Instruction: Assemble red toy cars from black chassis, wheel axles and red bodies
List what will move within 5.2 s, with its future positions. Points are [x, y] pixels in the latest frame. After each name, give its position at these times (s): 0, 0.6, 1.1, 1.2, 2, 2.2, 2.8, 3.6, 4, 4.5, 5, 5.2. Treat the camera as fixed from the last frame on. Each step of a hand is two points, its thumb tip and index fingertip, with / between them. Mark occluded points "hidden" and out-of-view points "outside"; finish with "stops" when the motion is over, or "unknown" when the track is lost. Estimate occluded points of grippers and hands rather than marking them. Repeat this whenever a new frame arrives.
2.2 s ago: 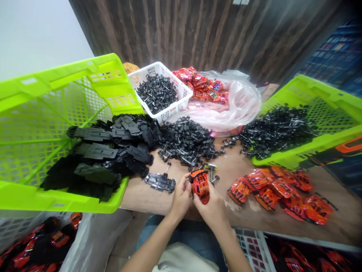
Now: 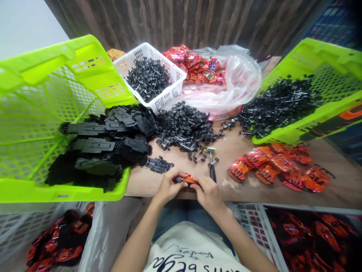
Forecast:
red toy car: [188, 181] [191, 178] [193, 177] [192, 176] [201, 171] [206, 173] [186, 176] [191, 180] [232, 180] [270, 183] [263, 172] [263, 172]
small hammer with black handle: [212, 165] [212, 165] [224, 165] [218, 180] [213, 160] stops
bunch of red toy cars: [277, 167] [277, 167] [277, 167] [277, 167] [277, 167] [277, 167] [277, 167] [277, 167] [277, 167] [277, 167] [277, 167] [280, 159]
left hand: [188, 183]/[186, 178] [187, 172]/[185, 173] [187, 172]/[186, 168] [186, 171]/[186, 168] [198, 175]/[202, 160] [201, 177]/[208, 167] [181, 181]/[186, 171] [191, 182]/[193, 175] [222, 180]/[237, 176] [260, 187]/[274, 182] [281, 161]/[266, 164] [281, 162]/[264, 165]
right hand: [193, 184]/[191, 181] [203, 169]/[205, 171] [225, 171]/[217, 174] [224, 194]/[219, 200] [218, 183]/[221, 168] [209, 176]/[206, 165] [194, 181]/[191, 172] [200, 184]/[196, 169] [237, 184]/[234, 176] [268, 185]/[268, 182] [306, 164]/[310, 167] [305, 169]/[302, 169]

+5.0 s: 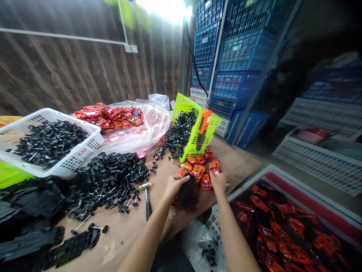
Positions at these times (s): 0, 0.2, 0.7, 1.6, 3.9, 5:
red toy car: [186, 192] [187, 191] [183, 193] [177, 203] hidden hidden
bunch of red toy cars: [200, 171] [199, 171] [197, 178] [184, 190] hidden [284, 211]
small bunch of red toy cars: [205, 155] [205, 155] [205, 155] [205, 155] [204, 164] hidden
left hand: [190, 177]/[187, 182] [192, 177]/[187, 183] [190, 176]/[184, 181] [181, 183]/[179, 189] [196, 182]/[193, 167] [227, 191]/[233, 178]
right hand: [211, 168]/[216, 168] [211, 172]/[213, 172] [207, 178]/[208, 174] [195, 196]/[198, 184] [213, 154]/[214, 155] [255, 219]/[270, 219]

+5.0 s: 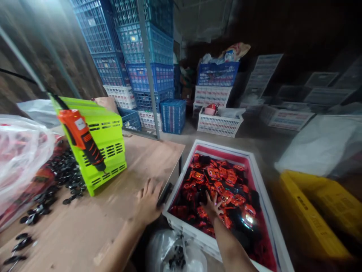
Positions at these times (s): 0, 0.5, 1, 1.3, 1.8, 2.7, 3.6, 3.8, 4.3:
left hand: [161, 203]/[163, 183] [159, 208]/[165, 185] [140, 223]/[135, 202] unknown

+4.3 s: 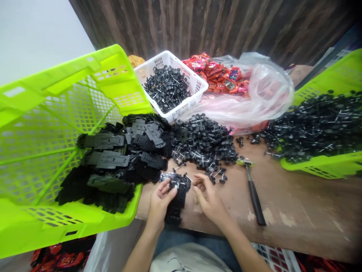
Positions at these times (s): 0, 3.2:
black car chassis: [176, 199] [207, 169]
wheel axle with black wheels: [180, 181] [197, 160]
left hand: [177, 190]/[172, 181] [204, 160]/[192, 158]
right hand: [195, 190]/[190, 179] [234, 105]/[240, 94]

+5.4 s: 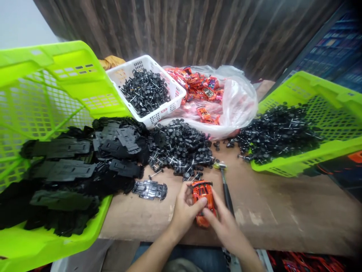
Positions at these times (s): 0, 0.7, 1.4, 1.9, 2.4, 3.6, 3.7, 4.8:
small hammer with black handle: [226, 189] [226, 189] [226, 189] [226, 189] [226, 189] [233, 230] [233, 219] [236, 213]
black car chassis: [201, 207] [186, 209] [192, 219] [193, 214] [195, 214] [202, 206] [206, 204] hidden
red car body: [204, 202] [188, 210] [194, 214] [194, 210] [196, 209] [200, 208] [196, 197] hidden
black car chassis: [150, 190] [150, 190] [150, 190] [150, 190] [150, 190] [150, 190] [150, 190] [162, 203]
left hand: [209, 201]/[199, 188] [191, 208]/[186, 195] [194, 226]/[189, 197] [198, 217]/[195, 210] [199, 216]/[194, 211] [195, 203]/[194, 195] [199, 202]/[197, 184] [168, 201]/[164, 199]

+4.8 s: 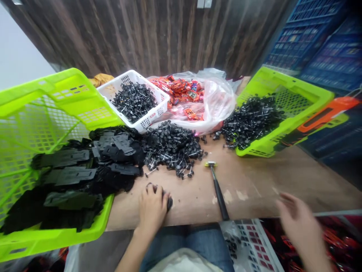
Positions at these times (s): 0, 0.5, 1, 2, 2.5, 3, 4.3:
black car chassis: [161, 199] [160, 204] [190, 191] [186, 188] [182, 194] [177, 179] [173, 178]
wheel axle with black wheels: hidden [221, 145] [230, 160] [189, 184] [183, 180] [169, 172] [163, 170]
wheel axle with black wheels: hidden hidden hidden hidden hidden [200, 153] [176, 182]
left hand: [163, 192]/[160, 192] [166, 194]/[158, 180] [197, 185]/[191, 182] [191, 191]/[190, 194] [183, 187]/[185, 188] [177, 175]/[173, 170] [169, 174]/[163, 167]

